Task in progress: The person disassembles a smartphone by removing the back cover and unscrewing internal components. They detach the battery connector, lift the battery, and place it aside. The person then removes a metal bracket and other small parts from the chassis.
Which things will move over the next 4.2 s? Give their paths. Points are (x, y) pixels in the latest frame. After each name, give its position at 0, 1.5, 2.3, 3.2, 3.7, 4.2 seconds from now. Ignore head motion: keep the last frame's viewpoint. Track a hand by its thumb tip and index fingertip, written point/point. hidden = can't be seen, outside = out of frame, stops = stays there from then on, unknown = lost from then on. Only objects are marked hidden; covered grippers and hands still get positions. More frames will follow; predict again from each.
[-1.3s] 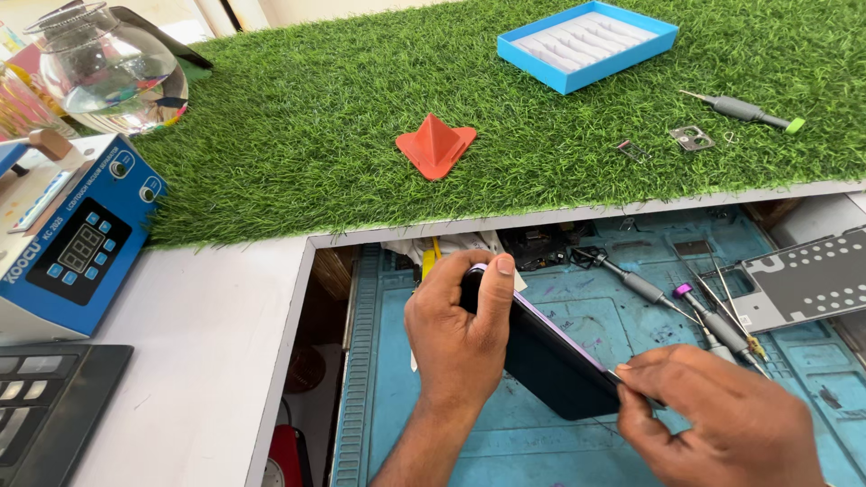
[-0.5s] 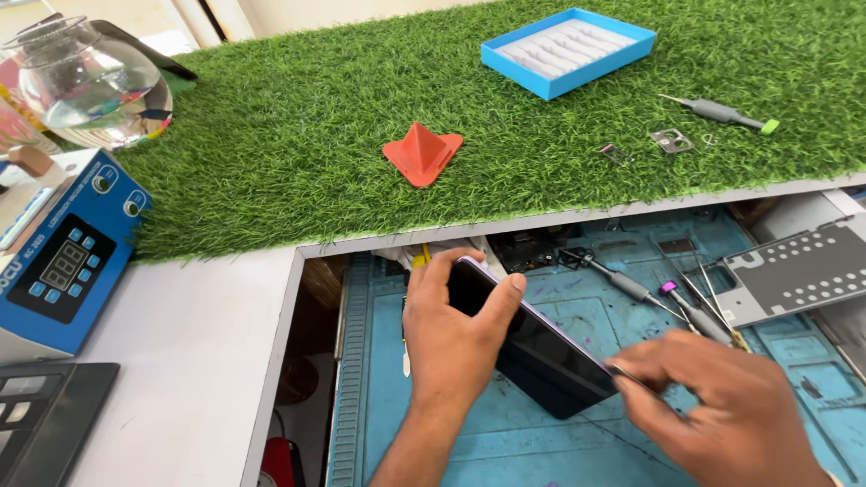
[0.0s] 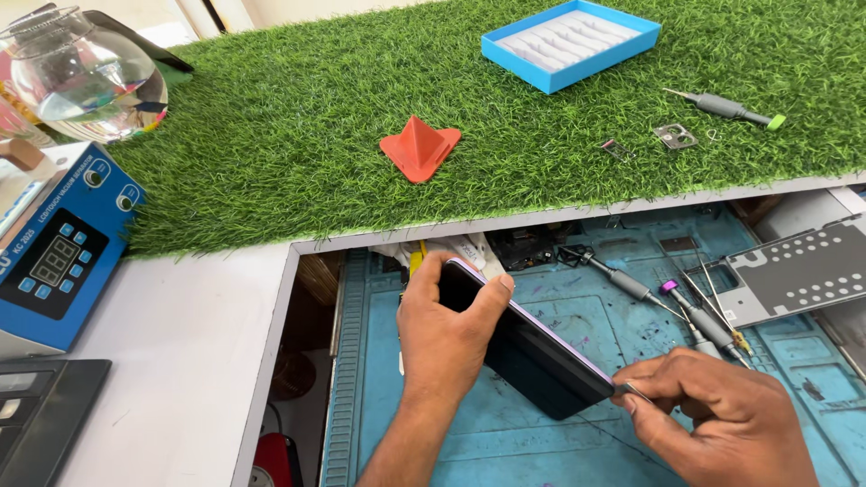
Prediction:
smartphone: (536, 349) (523, 353) (626, 362) (595, 327) (618, 337) (602, 326)
purple phone midframe: (544, 331) (527, 334) (697, 365) (608, 303) (619, 307) (599, 293)
thin metal razor blade: (629, 391) (642, 371) (698, 300) (671, 344) hidden hidden
left hand: (506, 280)/(473, 275) (479, 282)/(461, 285) (585, 344)/(554, 283) (645, 377)/(551, 242) (671, 371)/(572, 263) (650, 347)/(566, 264)
right hand: (632, 406)/(635, 395) (634, 385)/(640, 377) (698, 295)/(677, 303) (670, 366)/(669, 334) (675, 342)/(650, 307) (647, 321)/(615, 296)

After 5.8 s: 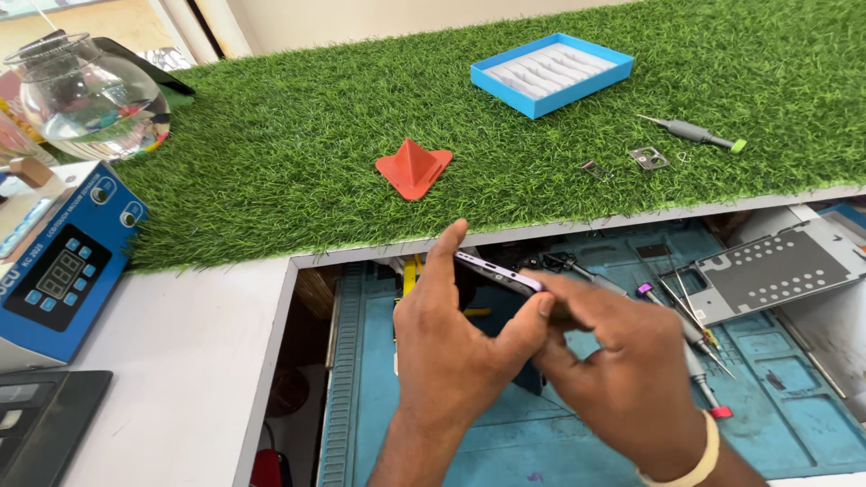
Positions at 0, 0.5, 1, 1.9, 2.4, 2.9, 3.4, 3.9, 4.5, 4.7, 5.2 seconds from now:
smartphone: (498, 298) (460, 334) (519, 353) (540, 353) (546, 355) (545, 357) (540, 354) (522, 364) (523, 362) (530, 363) (535, 360)
purple phone midframe: (498, 272) (451, 344) (524, 361) (541, 360) (547, 359) (547, 360) (541, 358) (525, 368) (526, 366) (533, 367) (538, 363)
gray screwdriver with green cap: (691, 131) (691, 131) (691, 131) (691, 131) (691, 131) (691, 131) (691, 131) (691, 131) (691, 131) (691, 131) (713, 102)
left hand: (539, 306)/(458, 231) (395, 290)/(395, 220) (454, 280)/(485, 264) (534, 309)/(506, 297) (536, 305)/(506, 294) (534, 299)/(507, 296) (528, 299)/(505, 296) (501, 310)/(486, 298) (489, 302)/(484, 284) (446, 272)/(498, 278) (431, 274)/(509, 266)
right hand: (541, 323)/(536, 277) (509, 378)/(504, 340) (515, 360)/(519, 306) (537, 300)/(537, 262) (532, 291)/(550, 272) (527, 278)/(556, 274) (530, 270)/(543, 268) (681, 332)/(723, 334) (730, 314)/(728, 302) (713, 265)/(715, 257) (680, 138)/(677, 108)

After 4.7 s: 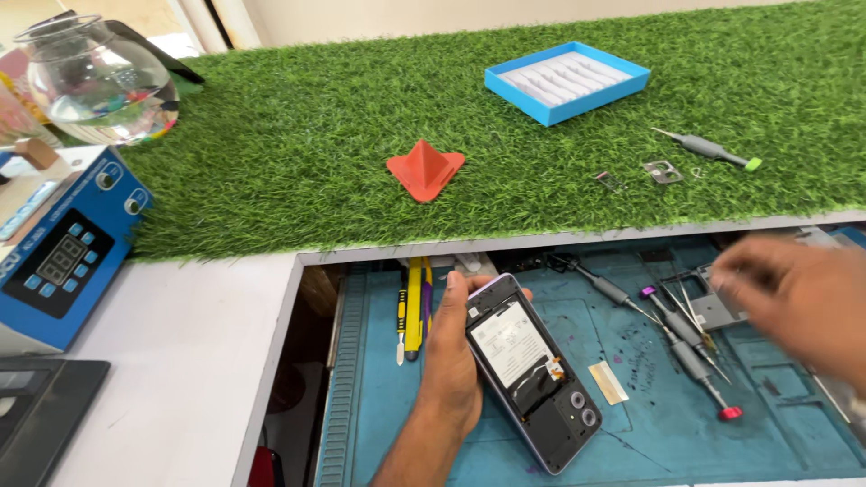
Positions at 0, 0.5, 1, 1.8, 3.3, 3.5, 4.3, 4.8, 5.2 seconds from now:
smartphone: (532, 372) (537, 369) (539, 370) (548, 372) (559, 375) (558, 377) (558, 377) (573, 379) (592, 386)
purple phone midframe: (534, 376) (535, 374) (537, 374) (544, 377) (555, 380) (556, 382) (558, 379) (571, 380) (592, 384)
gray screwdriver with green cap: (705, 147) (727, 119) (567, 316) (566, 318) (606, 328) (616, 324) (564, 280) (536, 265) (570, 280)
left hand: (452, 275)/(502, 284) (436, 277)/(514, 272) (447, 280)/(523, 265) (474, 284)/(529, 267) (526, 336)/(540, 277) (522, 339)/(542, 278) (518, 326)/(559, 294) (570, 347)/(574, 328) (590, 332)/(593, 302)
right hand: (717, 281)/(719, 273) (688, 153)/(687, 122) (565, 334)/(550, 294) (570, 332)/(568, 300) (593, 337)/(587, 319) (598, 337)/(615, 334) (552, 342)/(544, 290) (558, 329)/(563, 285) (581, 329)/(604, 291)

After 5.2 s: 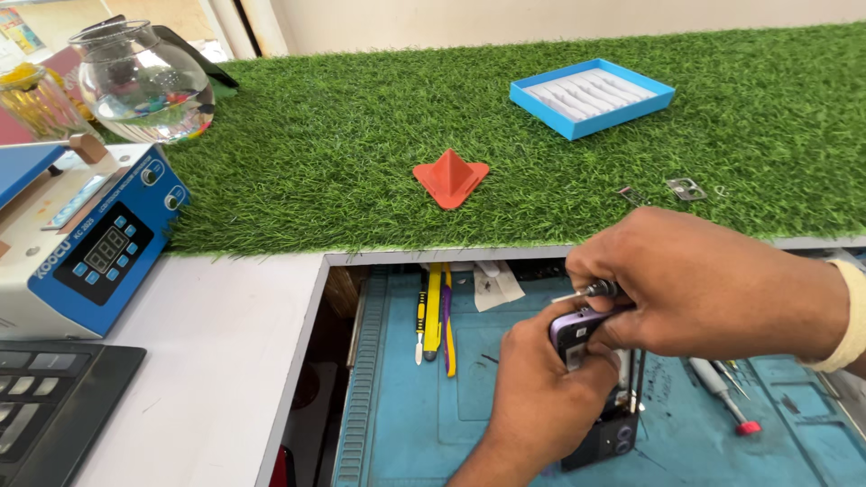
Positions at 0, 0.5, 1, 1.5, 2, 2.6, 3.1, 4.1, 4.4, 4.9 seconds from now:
smartphone: (609, 399) (579, 388) (562, 365) (552, 352) (559, 358) (553, 365) (554, 358) (551, 362) (548, 364) (554, 372)
purple phone midframe: (612, 395) (612, 423) (582, 367) (608, 356) (737, 287) (783, 132) (765, 146) stops
gray screwdriver with green cap: (598, 289) (597, 297) (598, 258) (636, 241) (763, 186) (755, 224) (748, 261) (640, 298) (645, 329) (655, 394)
small flex cable part: hidden hidden hidden (589, 361) (590, 363) (576, 362) (561, 358) (527, 351) (525, 354) hidden
left hand: (608, 345)/(612, 315) (579, 308)/(566, 277) (555, 319)/(544, 273) (461, 284)/(534, 275) (464, 282)/(538, 275) (488, 294)/(515, 315) (476, 334)/(461, 301) (466, 286)/(564, 295) (456, 295)/(548, 288) (478, 291)/(568, 300)
right hand: (600, 341)/(624, 304) (571, 344)/(580, 314) (571, 300)/(565, 287) (606, 282)/(602, 277) (733, 234)/(724, 223) (746, 229)/(746, 215) (692, 283)/(698, 253) (631, 320)/(623, 291) (629, 365)/(627, 330) (535, 355)/(538, 326)

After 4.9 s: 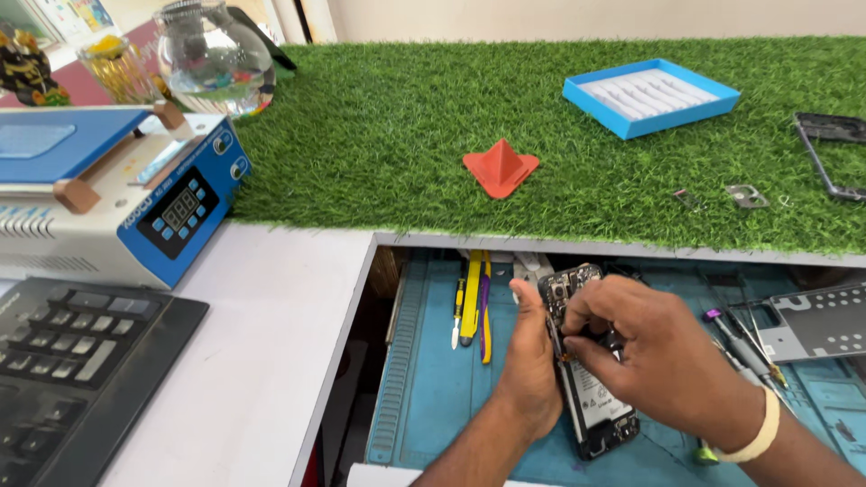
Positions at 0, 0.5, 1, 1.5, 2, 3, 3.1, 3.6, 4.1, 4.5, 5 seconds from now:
small flex cable part: hidden hidden hidden hidden hidden (622, 321) (612, 326) (564, 348) (599, 315) (601, 315) (606, 325)
left hand: (515, 283)/(607, 301) (513, 281)/(577, 268) (511, 282)/(583, 270) (516, 283)/(579, 275) (513, 284)/(590, 281) (505, 289)/(566, 273) (504, 281)/(595, 295) (502, 290)/(573, 290) (512, 284)/(583, 284) (579, 306)/(582, 293) (582, 332)/(575, 278)
right hand: (569, 351)/(576, 322) (577, 349)/(577, 336) (574, 349)/(570, 317) (575, 350)/(577, 331) (584, 351)/(576, 335) (621, 340)/(633, 326) (661, 328)/(679, 320) (588, 382)/(583, 338) (604, 323)/(604, 332) (617, 317)/(606, 334) (620, 317)/(613, 331)

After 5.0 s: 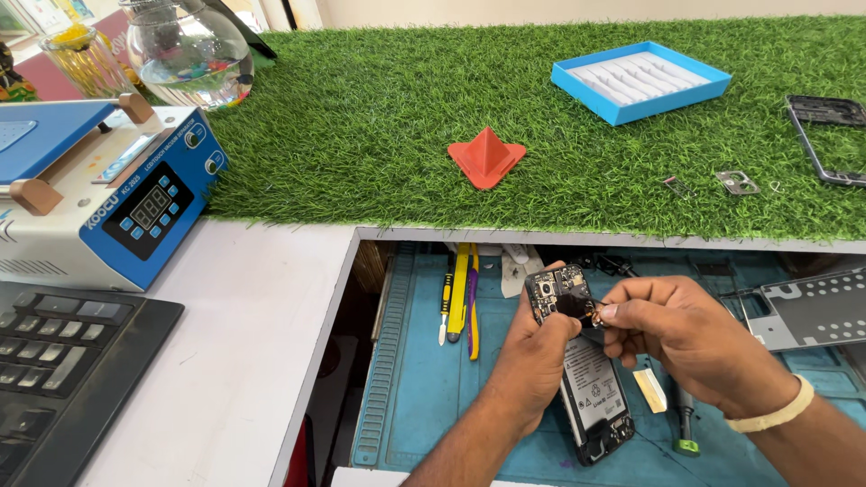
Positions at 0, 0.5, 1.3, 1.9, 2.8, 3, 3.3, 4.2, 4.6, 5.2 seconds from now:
smartphone: (582, 365) (583, 367) (571, 350) (565, 357) (574, 358) stops
small flex cable part: (597, 315) (589, 331) (761, 230) outside (776, 188) stops
left hand: (572, 323)/(565, 269) (570, 322)/(556, 269) (555, 310)/(550, 276) (530, 285)/(571, 295) (529, 277)/(573, 287) (521, 276)/(573, 287) (497, 277)/(572, 285) (577, 352)/(564, 306) (553, 340)/(550, 275) (525, 295)/(556, 292)
right hand: (611, 307)/(603, 322) (594, 336)/(586, 335) (659, 338)/(663, 331) (851, 150)/(849, 153) (783, 183)/(771, 174) (803, 186)/(787, 176) (813, 165)/(798, 142) (606, 341)/(616, 325) (593, 378)/(599, 321) (583, 360)/(614, 338)

